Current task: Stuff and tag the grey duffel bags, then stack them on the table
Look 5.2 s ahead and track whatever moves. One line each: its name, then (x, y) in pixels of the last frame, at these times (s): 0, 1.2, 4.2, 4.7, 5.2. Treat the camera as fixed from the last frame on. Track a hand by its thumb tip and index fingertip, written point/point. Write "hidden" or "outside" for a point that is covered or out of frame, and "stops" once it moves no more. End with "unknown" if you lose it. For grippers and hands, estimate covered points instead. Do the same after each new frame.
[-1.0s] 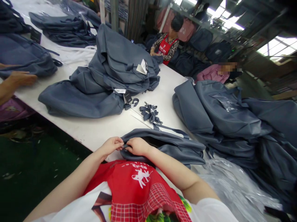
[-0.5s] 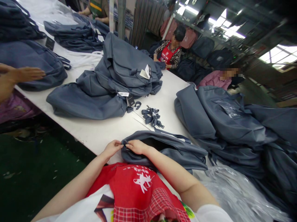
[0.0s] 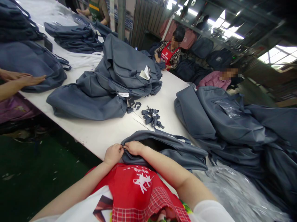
grey duffel bag: (165, 150) (166, 159) (156, 150) stops
left hand: (121, 148)/(122, 151) (163, 147)/(165, 147) (188, 207)/(183, 200) (188, 212)/(183, 206) (205, 191)/(197, 182)
right hand: (124, 147)/(126, 149) (160, 169)/(160, 171) unknown

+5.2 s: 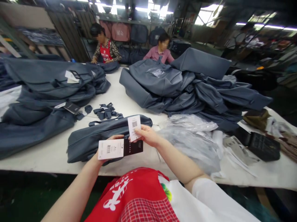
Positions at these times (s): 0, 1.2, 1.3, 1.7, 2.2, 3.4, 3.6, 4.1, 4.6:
black and white hang tags: (122, 145) (86, 128) (85, 127) (74, 127) (76, 123) (73, 136) (76, 134) (77, 132) (80, 130)
left hand: (117, 139)/(122, 137) (85, 123)/(90, 126) (82, 121)/(88, 125) (71, 120)/(80, 120) (71, 123)/(82, 120) (73, 134)/(77, 133) (75, 133)/(79, 132) (78, 128)/(81, 128) (78, 127)/(81, 127)
right hand: (134, 129)/(131, 131) (91, 129)/(93, 122) (83, 135)/(91, 121) (90, 131)/(79, 118) (75, 129)/(84, 117) (94, 109)/(95, 115) (87, 111)/(90, 117) (82, 125)/(85, 126) (92, 119)/(92, 122)

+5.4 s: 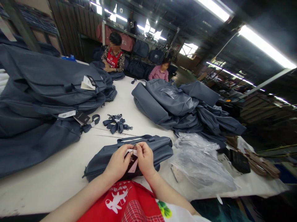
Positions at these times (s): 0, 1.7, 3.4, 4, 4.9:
grey duffel bag: (130, 151) (130, 151) (129, 154) (127, 141) (126, 138)
black and white hang tags: (132, 162) (124, 176) hidden (104, 170) (103, 170)
left hand: (130, 152)/(134, 148) (125, 140)/(127, 146) unknown
right hand: (139, 144)/(137, 148) (125, 158)/(124, 158) (131, 155)/(130, 158) (123, 163)/(123, 150) (117, 150)/(115, 149)

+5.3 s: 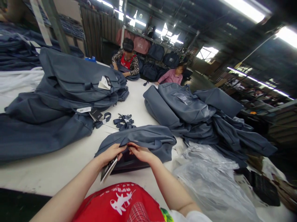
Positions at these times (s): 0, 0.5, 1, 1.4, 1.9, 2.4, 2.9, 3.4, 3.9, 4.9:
black and white hang tags: (109, 169) (110, 168) (118, 160) (119, 163) (117, 163) (118, 164) (118, 164) (119, 165) (119, 157) (124, 151)
left hand: (128, 146)/(125, 156) (126, 144)/(121, 157) (127, 143)/(129, 146) (128, 147)/(129, 149) (128, 149)/(129, 149) (129, 149)/(130, 148) (129, 149)/(130, 148) (129, 151)/(131, 149) (127, 144)/(127, 145) (124, 139)/(123, 141)
right hand: (131, 148)/(126, 144) (131, 143)/(130, 146) (139, 142)/(137, 145) (136, 139)/(136, 143) (136, 143)/(135, 134) (133, 143)/(134, 149) (133, 147)/(133, 149) (135, 146)/(135, 147) (139, 145)/(141, 152) (118, 180)/(116, 157)

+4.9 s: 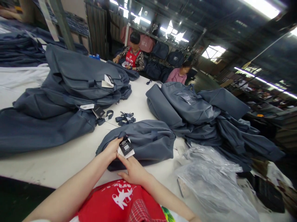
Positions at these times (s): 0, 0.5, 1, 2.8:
black and white hang tags: (126, 148) (126, 151) (137, 147) hidden
left hand: (126, 137)/(125, 139) (126, 136)/(126, 138) (124, 132)/(125, 132) (130, 140)/(131, 138)
right hand: (119, 176)/(117, 154) (140, 148)/(135, 147) (140, 147)/(139, 146) (153, 156)/(156, 146)

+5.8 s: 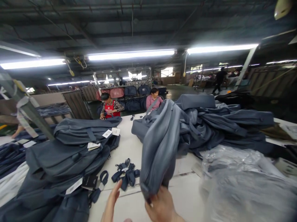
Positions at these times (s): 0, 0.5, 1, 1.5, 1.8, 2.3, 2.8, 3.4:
grey duffel bag: (160, 148) (148, 192) outside outside outside outside outside outside
left hand: (133, 215)/(128, 183) outside/(124, 219) outside outside (134, 217)/(135, 207) (140, 208)/(134, 212) outside outside
right hand: (146, 199)/(143, 194) outside (164, 211)/(161, 199) (158, 213)/(150, 201) (160, 220)/(151, 204) (156, 219)/(150, 207) (158, 216)/(151, 213) outside/(145, 219)

